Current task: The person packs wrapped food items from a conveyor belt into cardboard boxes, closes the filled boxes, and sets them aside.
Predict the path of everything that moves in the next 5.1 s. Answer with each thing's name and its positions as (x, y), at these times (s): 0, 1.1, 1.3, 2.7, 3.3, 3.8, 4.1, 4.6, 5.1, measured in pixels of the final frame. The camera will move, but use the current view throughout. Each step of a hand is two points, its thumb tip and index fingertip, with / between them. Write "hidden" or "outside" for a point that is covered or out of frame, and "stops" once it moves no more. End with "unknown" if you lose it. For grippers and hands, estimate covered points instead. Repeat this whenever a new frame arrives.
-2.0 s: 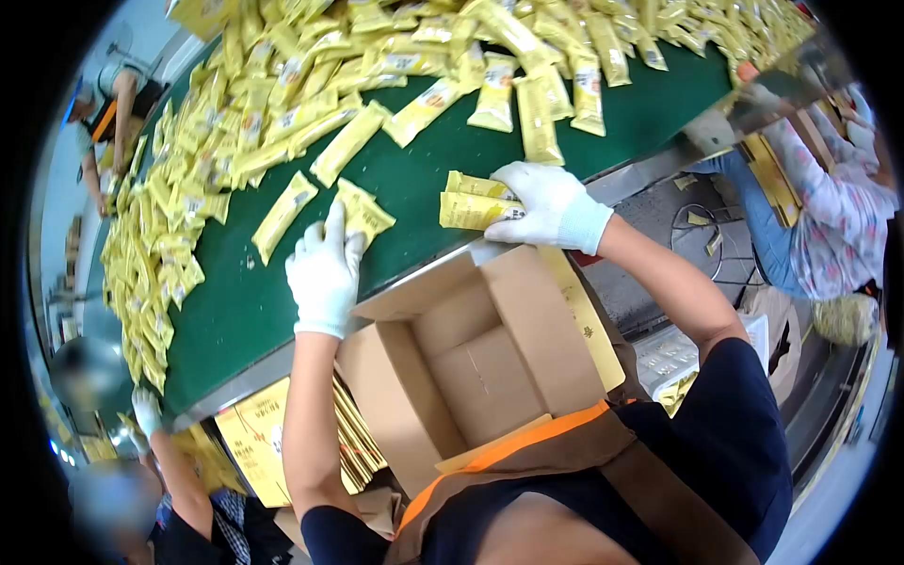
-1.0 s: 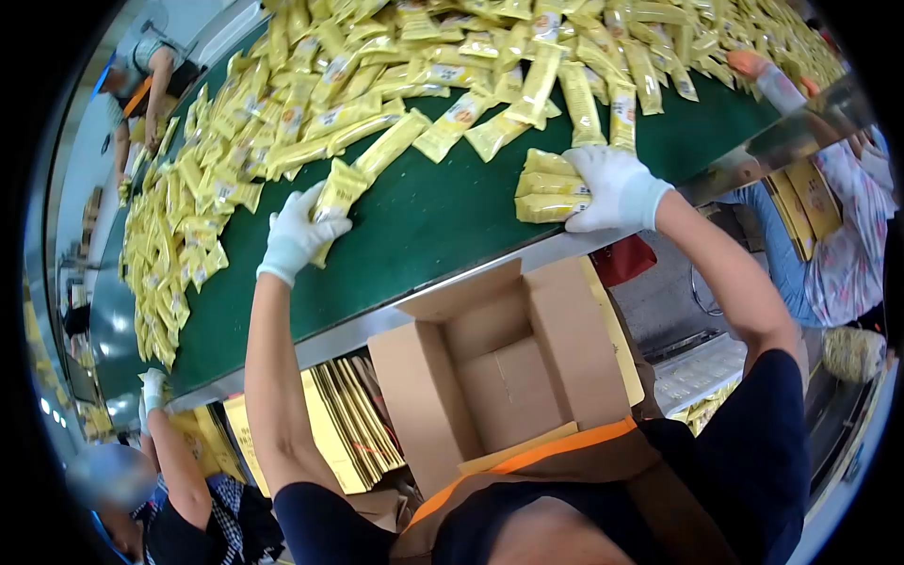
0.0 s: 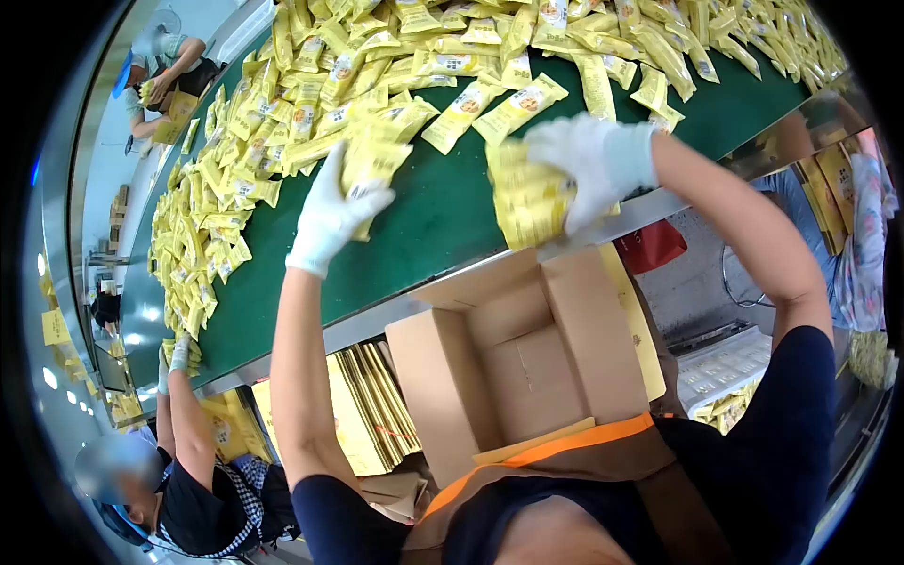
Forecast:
bunch of yellow snack packets: (530, 195) (447, 159) (463, 168) (539, 396) (582, 375) stops
bunch of yellow snack packets: (370, 158) (429, 212) (432, 221) (560, 318) (564, 302) stops
bunch of yellow snack packets: hidden hidden hidden hidden hidden hidden hidden (564, 193) (628, 150)
bunch of yellow snack packets: hidden hidden hidden (437, 118) (437, 118) (437, 118) (437, 118) (386, 219) (471, 215)
left hand: (390, 196)/(351, 144) (449, 250)/(401, 169) (439, 262)/(398, 179) (542, 333)/(556, 301) (432, 195)/(381, 153) (386, 215)/(364, 187) (403, 204)/(375, 177) (356, 269)/(328, 248) (401, 257)/(392, 224)
right hand: (575, 224)/(539, 164) (465, 192)/(450, 130) (483, 200)/(465, 134) (552, 413)/(537, 401) (531, 21)/outside (460, 83)/(443, 56) (461, 14)/outside (574, 180)/(547, 150) (651, 153)/(636, 128)

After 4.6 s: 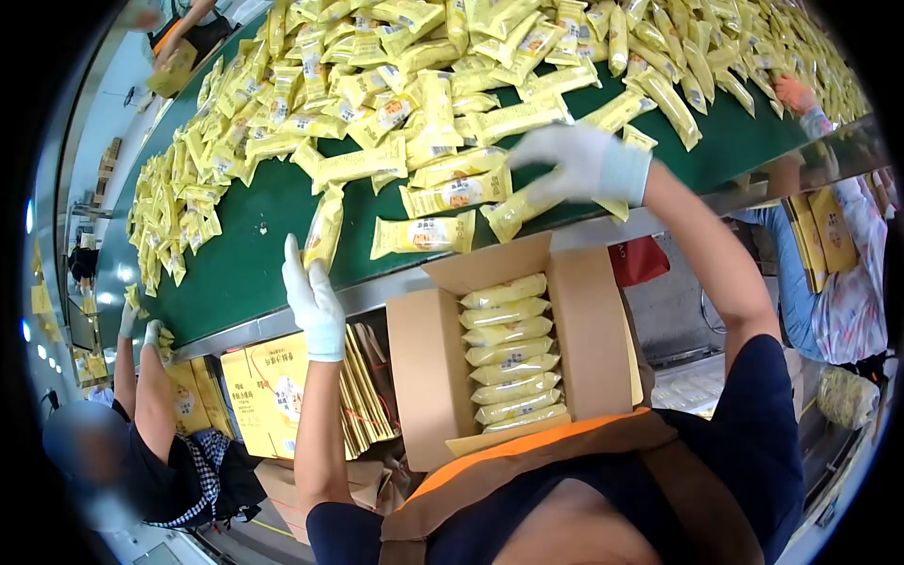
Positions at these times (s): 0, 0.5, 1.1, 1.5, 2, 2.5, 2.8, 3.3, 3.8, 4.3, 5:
bunch of yellow snack packets: (525, 209) (598, 171) (582, 182) (602, 165) (604, 154) (574, 153) (523, 99) (560, 146) (581, 154) (579, 163) (508, 380)
bunch of yellow snack packets: (323, 230) (401, 230) (400, 239) (425, 242) (361, 209) (387, 215) (389, 207) (453, 197) (395, 221) (414, 239) (364, 223)
left hand: (316, 261)/(291, 236) (361, 252)/(355, 219) (371, 261)/(369, 226) (396, 276)/(381, 219) (362, 244)/(339, 191) (389, 247)/(365, 189) (393, 246)/(363, 177) (448, 242)/(417, 142) (393, 256)/(361, 179) (417, 273)/(392, 198) (390, 252)/(318, 173)
right hand: (537, 197)/(516, 163) (626, 178)/(613, 150) (590, 196)/(594, 162) (613, 198)/(613, 143) (624, 192)/(618, 147) (587, 193)/(582, 126) (535, 142)/(526, 91) (577, 182)/(566, 122) (602, 194)/(595, 130) (601, 204)/(585, 132) (536, 413)/(493, 355)

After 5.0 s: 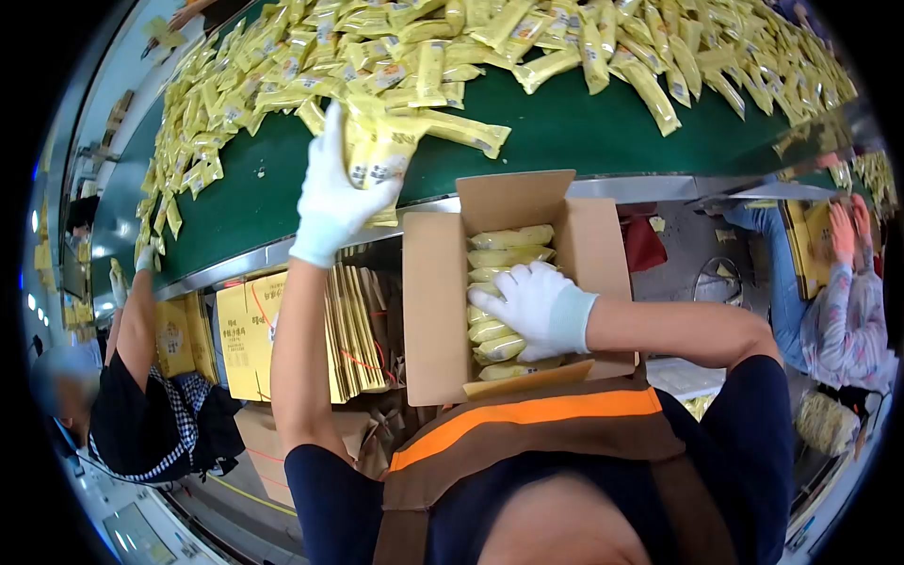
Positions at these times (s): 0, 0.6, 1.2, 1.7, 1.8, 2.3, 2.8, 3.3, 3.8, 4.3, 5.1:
yellow cardboard box: (514, 294) (514, 294) (514, 294) (514, 294) (514, 294) (514, 294) (514, 294) (514, 294) (514, 294) (514, 294) (542, 290)
bunch of yellow snack packets: (497, 328) (513, 351) (526, 343) (541, 328) (541, 328) (541, 328) (541, 328) (541, 328) (541, 328) (541, 328) hidden
bunch of yellow snack packets: (379, 148) (543, 256) (549, 252) (540, 253) (540, 253) (540, 253) (540, 253) (540, 253) (540, 253) (540, 253) hidden
bunch of yellow snack packets: hidden hidden (551, 67) (521, 93) (520, 129) (648, 70) (571, 104) (616, 115) (599, 110) (580, 279) (547, 317)
bunch of yellow snack packets: hidden (459, 131) (459, 131) (477, 133) (488, 141) (383, 127) (376, 140) (395, 145) (396, 162) (371, 156) (572, 260)
left hand: (397, 183)/(338, 108) (531, 286)/(571, 236) (522, 257)/(548, 226) (450, 137)/(476, 113) (462, 157)/(487, 124) (379, 131)/(366, 91) (383, 165)/(361, 136) (377, 168)/(371, 140) (386, 196)/(375, 147) (325, 148)/(379, 133) (551, 274)/(570, 233)
right hand: (524, 357)/(486, 296) (540, 367)/(505, 339) (569, 352)/(549, 340) (538, 91)/(533, 82) (541, 127)/(535, 113) (636, 69)/(656, 71) (584, 106)/(594, 106) (621, 140)/(630, 116) (607, 146)/(604, 100) (621, 311)/(572, 248) (611, 281)/(594, 229)

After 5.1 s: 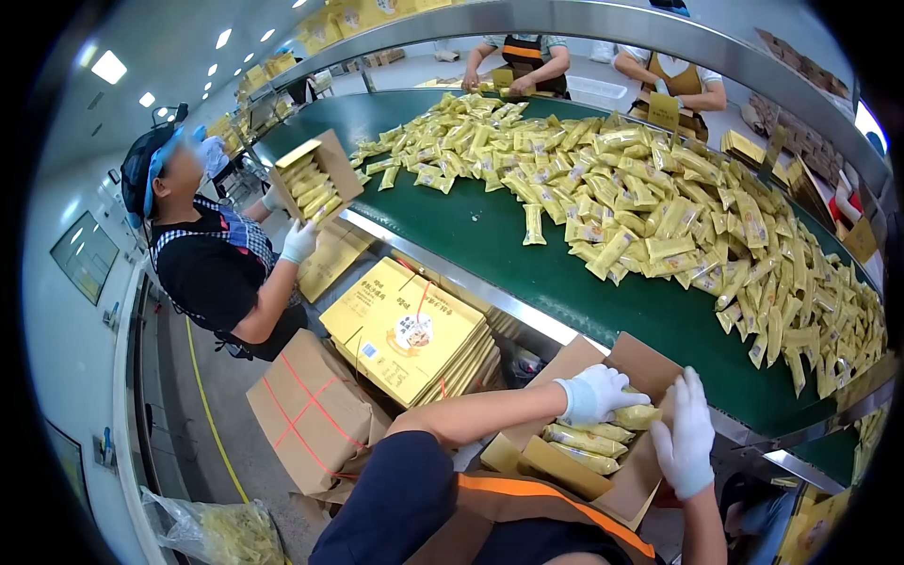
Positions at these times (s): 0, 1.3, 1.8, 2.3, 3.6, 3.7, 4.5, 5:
yellow cardboard box: (593, 431) (599, 426) (735, 16) (687, 7) (623, 2) stops
left hand: (608, 422)/(638, 404) (620, 379)/(629, 349) (587, 425)/(594, 399) (584, 426)/(592, 399) (593, 425)/(601, 401) (593, 425)/(601, 401) (598, 428)/(607, 403) (601, 426)/(606, 401)
right hand: (646, 438)/(658, 396) (648, 457)/(651, 447) unknown

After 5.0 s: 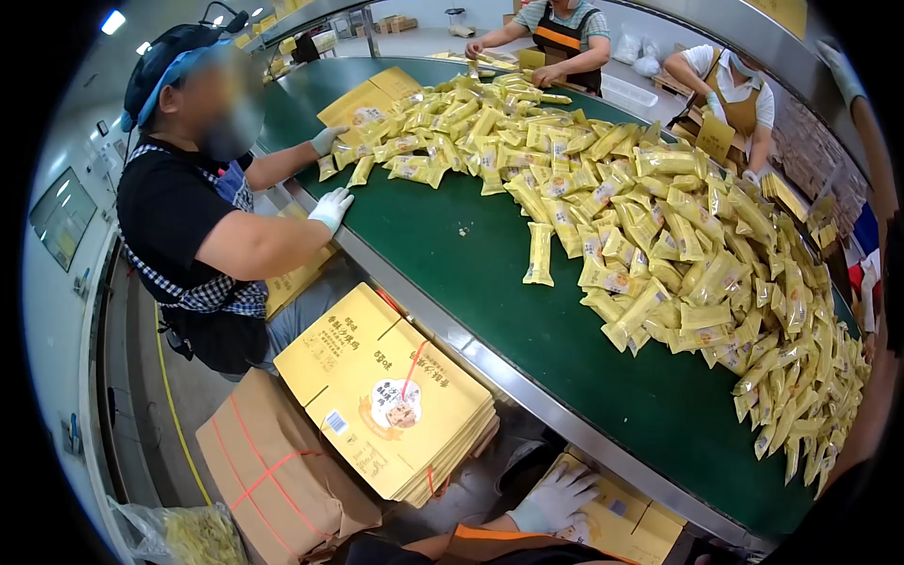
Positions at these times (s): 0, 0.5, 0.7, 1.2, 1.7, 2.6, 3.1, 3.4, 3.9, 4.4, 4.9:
yellow cardboard box: (770, 14) (770, 14) (770, 14) outside outside outside hidden hidden hidden hidden hidden
yellow cardboard box: (607, 516) (607, 516) (607, 516) (607, 516) (607, 516) (602, 527) (595, 555) (595, 547) outside outside outside
left hand: (585, 517)/(597, 490) (588, 514)/(599, 488) (591, 521)/(599, 491) (587, 523)/(595, 498) (587, 520)/(596, 496) (563, 512)/(552, 474) (564, 549)/(564, 503) (568, 542)/(571, 508) outside/(583, 523) outside/(618, 553) outside

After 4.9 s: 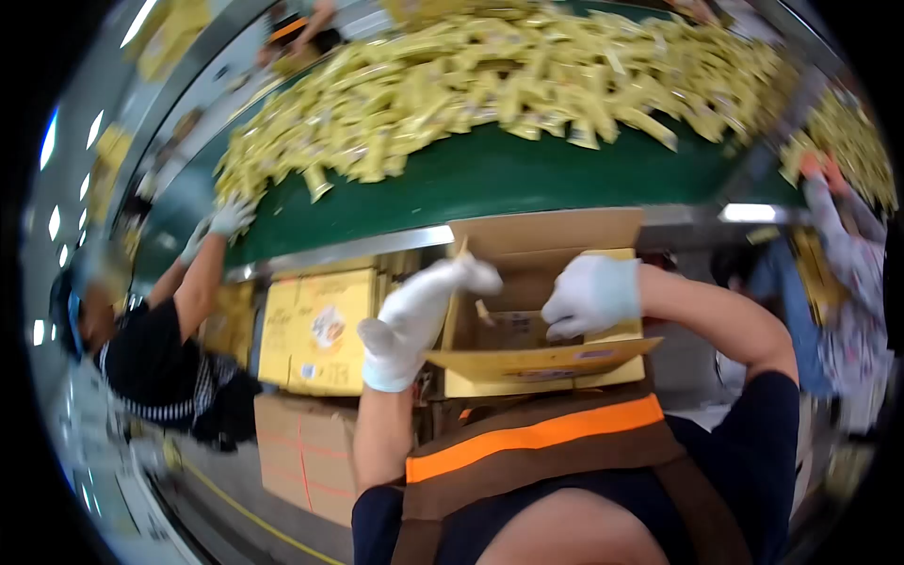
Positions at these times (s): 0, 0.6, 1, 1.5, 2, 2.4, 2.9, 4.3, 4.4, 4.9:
yellow cardboard box: (544, 304) (544, 311) (541, 298) (516, 283) (548, 289) stops
bunch of yellow snack packets: hidden hidden hidden hidden hidden hidden hidden (612, 159) (617, 159) (657, 127)
bunch of yellow snack packets: hidden hidden hidden hidden hidden hidden (441, 138) (479, 168) (477, 171) (480, 180)
left hand: (345, 316)/(477, 268) (534, 303)/(520, 239) (462, 283)/(466, 269) (489, 295)/(480, 258) (506, 301)/(487, 266) (469, 231)/(442, 184) (450, 150)/(434, 136) (478, 185)/(473, 149) (471, 185)/(469, 149) (470, 190)/(466, 169)
right hand: (556, 333)/(572, 321) (640, 250)/(631, 232) (617, 294)/(594, 265) (537, 310)/(550, 284) (595, 279)/(616, 247) (611, 241)/(612, 231) (497, 105)/(500, 87) (631, 173)/(638, 165) (624, 167)/(630, 161) (652, 143)/(667, 130)

